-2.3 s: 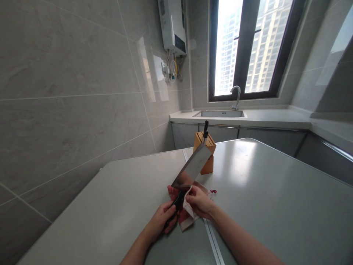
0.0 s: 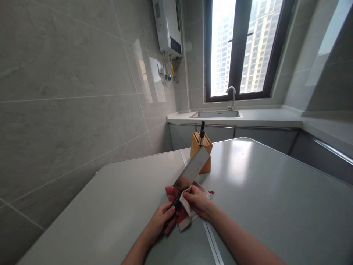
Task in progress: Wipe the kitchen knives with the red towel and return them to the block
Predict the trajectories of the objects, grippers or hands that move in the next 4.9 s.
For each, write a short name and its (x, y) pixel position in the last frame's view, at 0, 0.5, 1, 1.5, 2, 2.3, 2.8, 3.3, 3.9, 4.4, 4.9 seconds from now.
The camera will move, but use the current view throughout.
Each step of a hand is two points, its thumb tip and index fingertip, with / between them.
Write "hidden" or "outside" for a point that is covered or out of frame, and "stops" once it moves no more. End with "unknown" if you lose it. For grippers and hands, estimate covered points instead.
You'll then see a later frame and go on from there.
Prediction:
cleaver with black handle: (187, 178) (186, 177) (176, 177) (176, 179) (179, 180) (180, 187) (267, 142) (233, 126) (226, 128) (217, 118) (214, 133)
left hand: (176, 205)/(178, 214) (174, 204)/(178, 213) (168, 200)/(173, 210) (167, 200)/(174, 211) (173, 207)/(177, 214) (161, 200)/(176, 212) (161, 198)/(174, 208) (160, 199)/(174, 207) (160, 199)/(174, 207) (159, 198)/(172, 206) (158, 198)/(171, 204)
right hand: (183, 195)/(181, 191) (183, 193)/(184, 191) (184, 191)/(183, 184) (187, 188)/(185, 183) (175, 205)/(170, 200) (180, 208)/(175, 205) (244, 150)/(266, 142) (232, 134)/(233, 126) (225, 135)/(225, 127) (214, 119)/(214, 112) (210, 139)/(211, 135)

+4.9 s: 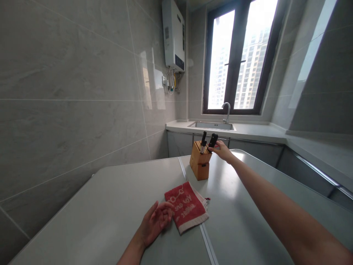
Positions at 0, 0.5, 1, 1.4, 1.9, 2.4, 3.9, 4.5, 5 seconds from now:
red towel with white lettering: (186, 206) (186, 206) (186, 206) (186, 206) (186, 206) (184, 209) (173, 213) (185, 207) (182, 205)
left hand: (161, 200)/(172, 207) (158, 198)/(167, 200) (164, 202)/(170, 206) (165, 202)/(170, 207) (162, 200)/(168, 204) (162, 200)/(166, 200) (148, 195)/(152, 188) (176, 216)/(180, 217) (179, 221)/(183, 218)
right hand: (209, 148)/(209, 145) (209, 166)/(210, 161) (197, 169)/(213, 158) (197, 167)/(209, 160) (201, 171)/(208, 168) (187, 185)/(188, 184) (170, 184)/(171, 186) (188, 183)/(188, 181) (183, 196)/(181, 192)

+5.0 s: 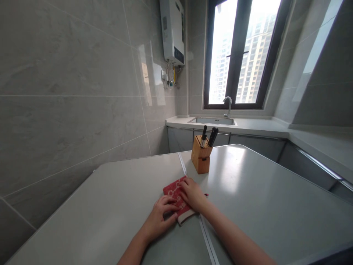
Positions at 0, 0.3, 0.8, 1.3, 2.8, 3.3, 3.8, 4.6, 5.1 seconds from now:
cleaver with black handle: (212, 138) (212, 138) (212, 138) (212, 138) (212, 138) (213, 138) (190, 135) (125, 147) (70, 158)
red towel with white lettering: (179, 199) (181, 199) (182, 198) (169, 189) (58, 242) stops
wooden knife block: (201, 155) (201, 155) (201, 155) (201, 155) (201, 155) (203, 152) (187, 156) (134, 167) (89, 177)
left hand: (178, 215)/(182, 211) (170, 201)/(172, 195) (176, 200)/(175, 197) (161, 189)/(165, 180) (166, 183)/(158, 163) (217, 148)/(196, 140) (194, 145)/(185, 142) unknown
right hand: (183, 190)/(180, 186) (182, 193)/(181, 191) (187, 188)/(184, 186) (191, 184)/(188, 182) (186, 191)/(180, 184) unknown

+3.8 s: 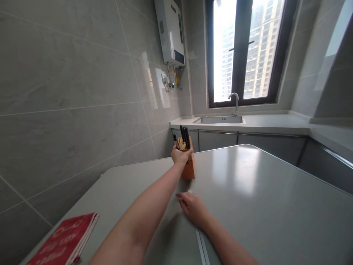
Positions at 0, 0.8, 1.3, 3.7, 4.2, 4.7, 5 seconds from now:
cleaver with black handle: (186, 139) (120, 155) (71, 166) (64, 168) stops
wooden knife block: (186, 160) (131, 173) (91, 183) (78, 186) stops

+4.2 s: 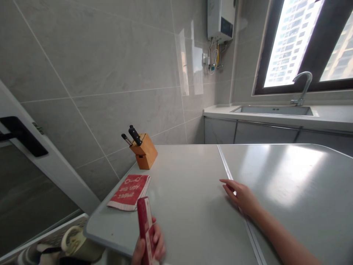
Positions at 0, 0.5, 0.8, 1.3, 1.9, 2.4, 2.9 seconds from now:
smartphone in red case: (146, 228) (172, 218) (174, 215) (171, 214) (174, 214) stops
left hand: (140, 240)/(153, 223) (180, 217)/(166, 201) (182, 216)/(166, 201) (180, 214)/(163, 202) (185, 222)/(165, 202) stops

